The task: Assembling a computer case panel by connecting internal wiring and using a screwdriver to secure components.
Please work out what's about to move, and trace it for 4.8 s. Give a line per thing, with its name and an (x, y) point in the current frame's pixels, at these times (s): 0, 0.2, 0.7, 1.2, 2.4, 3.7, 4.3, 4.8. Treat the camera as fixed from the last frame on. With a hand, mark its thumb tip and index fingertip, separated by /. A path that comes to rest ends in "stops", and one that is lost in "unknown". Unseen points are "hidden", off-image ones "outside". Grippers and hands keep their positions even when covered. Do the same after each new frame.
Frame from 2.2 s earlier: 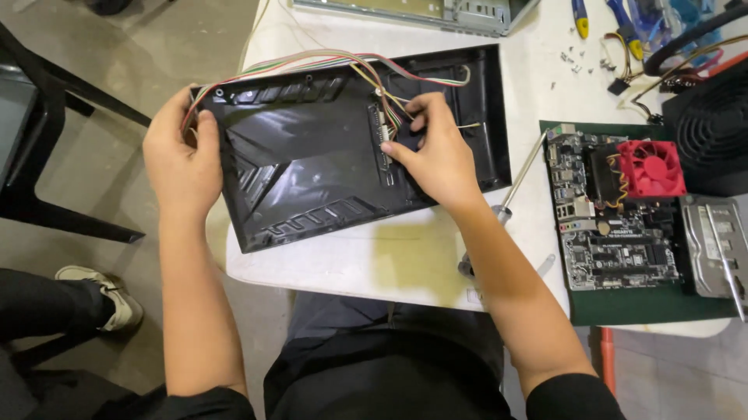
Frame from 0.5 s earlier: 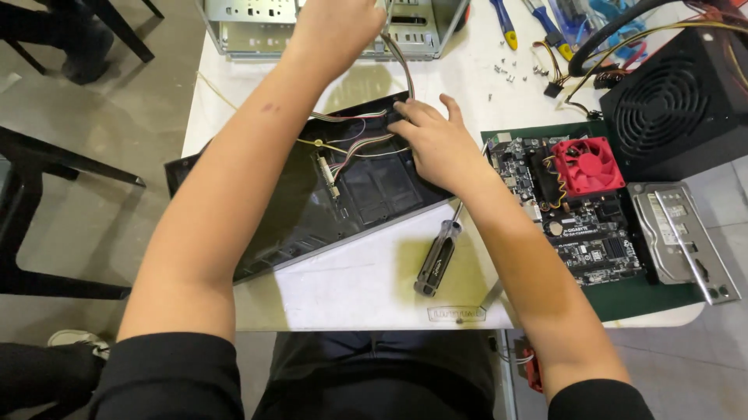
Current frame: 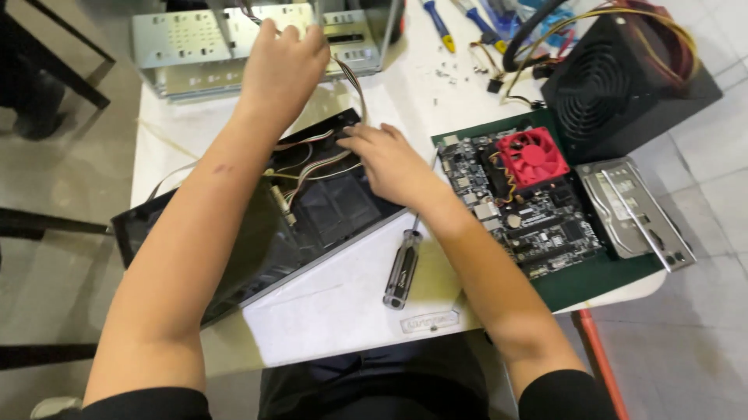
multicolored ribbon cable: (351, 77) (314, 162) (282, 83) (279, 120) stops
small flat metal bracket: (468, 282) (468, 282) (468, 282) (468, 282) (468, 282) (298, 229) (252, 243) (276, 216)
left hand: (303, 73)/(324, 46) (292, 59)/outside (234, 45)/outside (446, 40)/(462, 46) (425, 94)/(437, 98) (283, 206)/(294, 210) (235, 236)/(244, 234) (262, 200)/(261, 213)
right hand: (370, 159)/(338, 140) (368, 177)/(335, 150) (436, 292)/(430, 265) (433, 331)/(431, 323) (444, 316)/(435, 312) (479, 338)/(488, 338) (476, 333)/(481, 336) (405, 245)/(402, 240)

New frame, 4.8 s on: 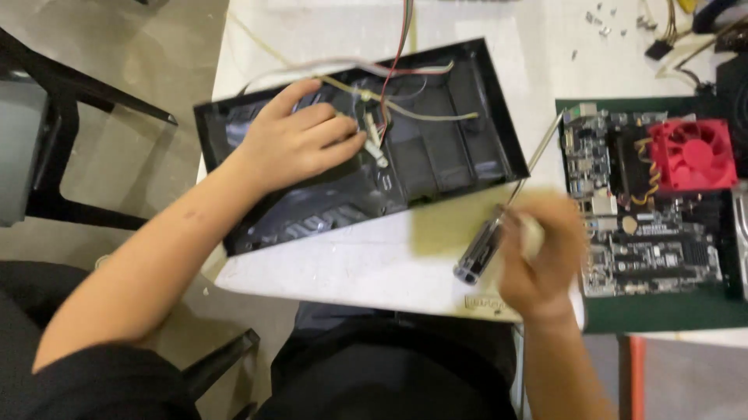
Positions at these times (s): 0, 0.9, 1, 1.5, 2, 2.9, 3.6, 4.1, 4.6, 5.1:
left hand: (358, 123)/(354, 138) (374, 133)/(370, 137) (374, 134)/(370, 137) (371, 141)/(370, 144) (367, 124)/(370, 138) (369, 116)/(374, 134) (320, 119)/(362, 110) (315, 118)/(359, 103) (345, 108)/(365, 100) (359, 103)/(360, 104)
right hand: (512, 216)/(514, 210) (402, 193)/(387, 176) (401, 194)/(387, 179) (395, 196)/(382, 169) (400, 193)/(382, 172) (418, 193)/(384, 177) stops

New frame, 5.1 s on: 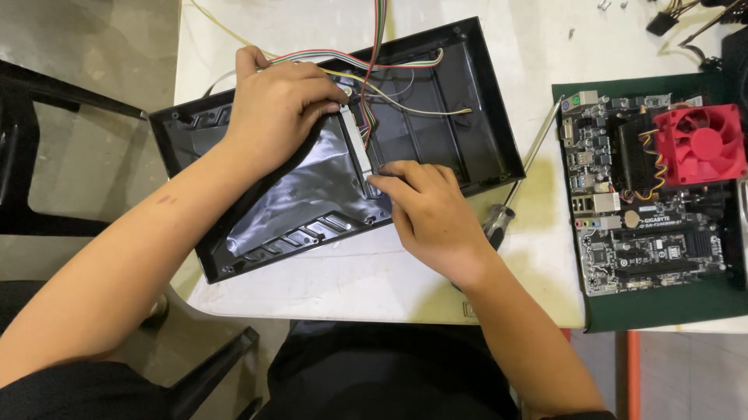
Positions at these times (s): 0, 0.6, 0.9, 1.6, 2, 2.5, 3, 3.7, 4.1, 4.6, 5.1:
long screwdriver with clear and black handle: (507, 204) (507, 204) (507, 204) (503, 205) (493, 206) (547, 212) (515, 215) (505, 212) (512, 214) (625, 269) (598, 248)
small silver screw: hidden hidden hidden hidden hidden hidden hidden hidden (597, 43) (511, 90) (496, 114)
left hand: (338, 101)/(340, 102) (336, 100)/(341, 97) (329, 86)/(339, 92) (564, 3)/(559, 7) (551, 19)/(546, 34) (563, 31)/(557, 37) (537, 3)/(549, 5) outside/(565, 12) (591, 44)/(597, 37) (504, 87)/(508, 81) (494, 115)/(498, 110)
right hand: (404, 196)/(372, 181) (409, 191)/(377, 179) (457, 186)/(434, 170) (487, 294)/(468, 266) (470, 292)/(468, 276) (536, 298)/(565, 283) (484, 291)/(515, 285) (475, 280)/(510, 275) (521, 308)/(547, 292) (712, 391)/(746, 374) (743, 365)/(706, 312)

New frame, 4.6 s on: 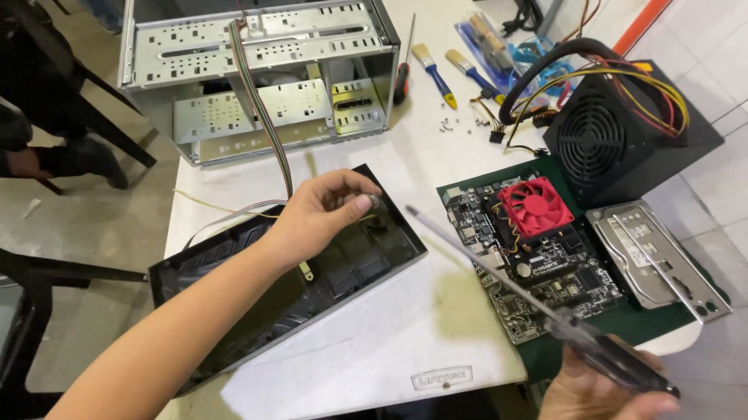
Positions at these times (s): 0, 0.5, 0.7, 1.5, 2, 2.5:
long screwdriver with clear and black handle: (547, 313) (504, 297) (509, 298) (513, 344) (534, 328) (555, 317)
small silver screw: (376, 201) (371, 216) (376, 219) (384, 231) (406, 252) (427, 235)
left hand: (369, 200)/(375, 196) (367, 217)/(375, 214) (371, 220)/(379, 214) (379, 232)/(384, 232) (409, 251)/(419, 238) (417, 197)/(415, 196)
right hand: (640, 405)/(665, 381) (620, 363)/(589, 328) (634, 377)/(606, 336) (621, 419)/(643, 412) (662, 384)/(636, 349) (677, 385)/(658, 352)

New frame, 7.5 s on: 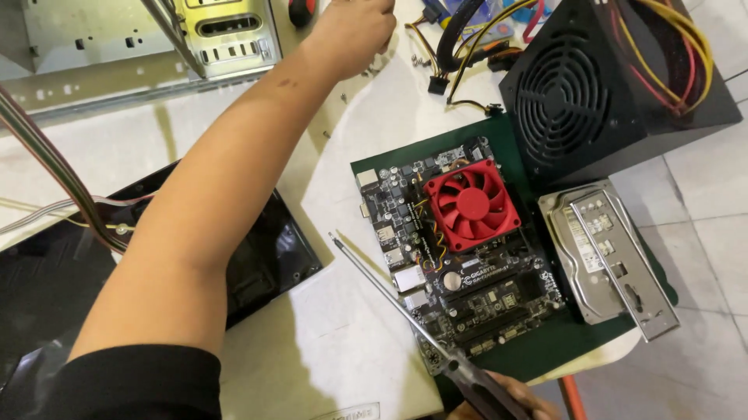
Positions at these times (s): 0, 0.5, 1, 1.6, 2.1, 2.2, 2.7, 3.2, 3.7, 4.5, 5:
small flat metal bracket: hidden (139, 285) (155, 291) (151, 295) (44, 344) stops
long screwdriver with clear and black handle: (435, 345) (446, 357) (475, 305) (291, 272) (324, 262) (325, 264) (237, 310) (266, 317) (266, 317) (195, 340) (231, 316)
small silver screw: (331, 236) (328, 241) (268, 299) (127, 317) (110, 309) (104, 309) (55, 325) (139, 273) (134, 280) (137, 292) (131, 283)
left hand: (372, 38)/(376, 38) (332, 87)/(350, 81) (134, 295)/(148, 285) (174, 284)/(180, 282) (152, 308)/(138, 294) (145, 296)/(134, 292) (153, 278)/(131, 250) (159, 280)/(113, 258) (153, 275)/(106, 288) (152, 286)/(117, 299) (140, 278)/(118, 286)
right hand: (522, 388)/(505, 391) outside (663, 386)/(614, 292) (412, 340)/(428, 178) (475, 326)/(463, 216) (483, 336)/(471, 222) outside/(394, 230) outside/(434, 243) outside/(434, 254) outside/(356, 266) outside/(386, 262)

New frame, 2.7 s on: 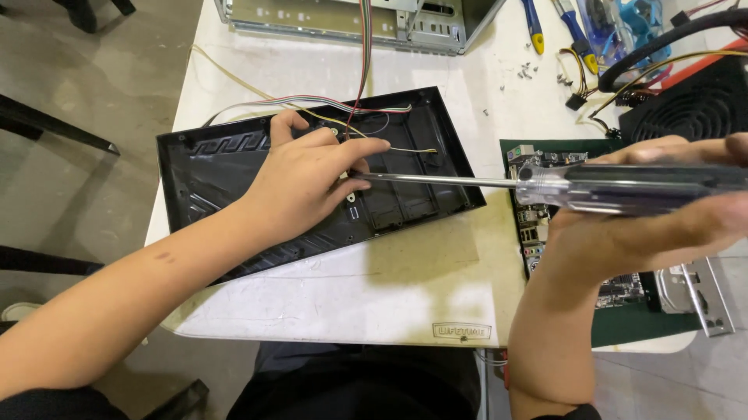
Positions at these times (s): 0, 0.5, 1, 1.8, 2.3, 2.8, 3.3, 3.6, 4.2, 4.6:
long screwdriver with clear and black handle: (543, 184) (556, 195) (543, 200) (526, 192) (545, 185) (541, 197) (539, 200) (533, 201) (540, 197) (528, 198)
small silver screw: (355, 175) (357, 170) (348, 175) (345, 186) (343, 177) (341, 169) (343, 164) (345, 165) (360, 196) (361, 201)
left hand: (365, 178)/(377, 147) (363, 182)/(350, 151) (357, 177)/(333, 174) (354, 185)/(333, 185) (350, 176)/(337, 175) (344, 176)/(340, 167) (338, 167)/(338, 163) (340, 172)/(339, 170) (334, 196)/(344, 197) (337, 197)/(345, 198)
right hand: (747, 213)/(734, 137) outside/(747, 151) (738, 238)/(729, 164) (706, 197)/(676, 161) (726, 209)/(685, 167) (725, 238)/(704, 176) (713, 243)/(725, 156) (720, 241)/(695, 182) (718, 209)/(696, 152) (692, 209)/(683, 155)

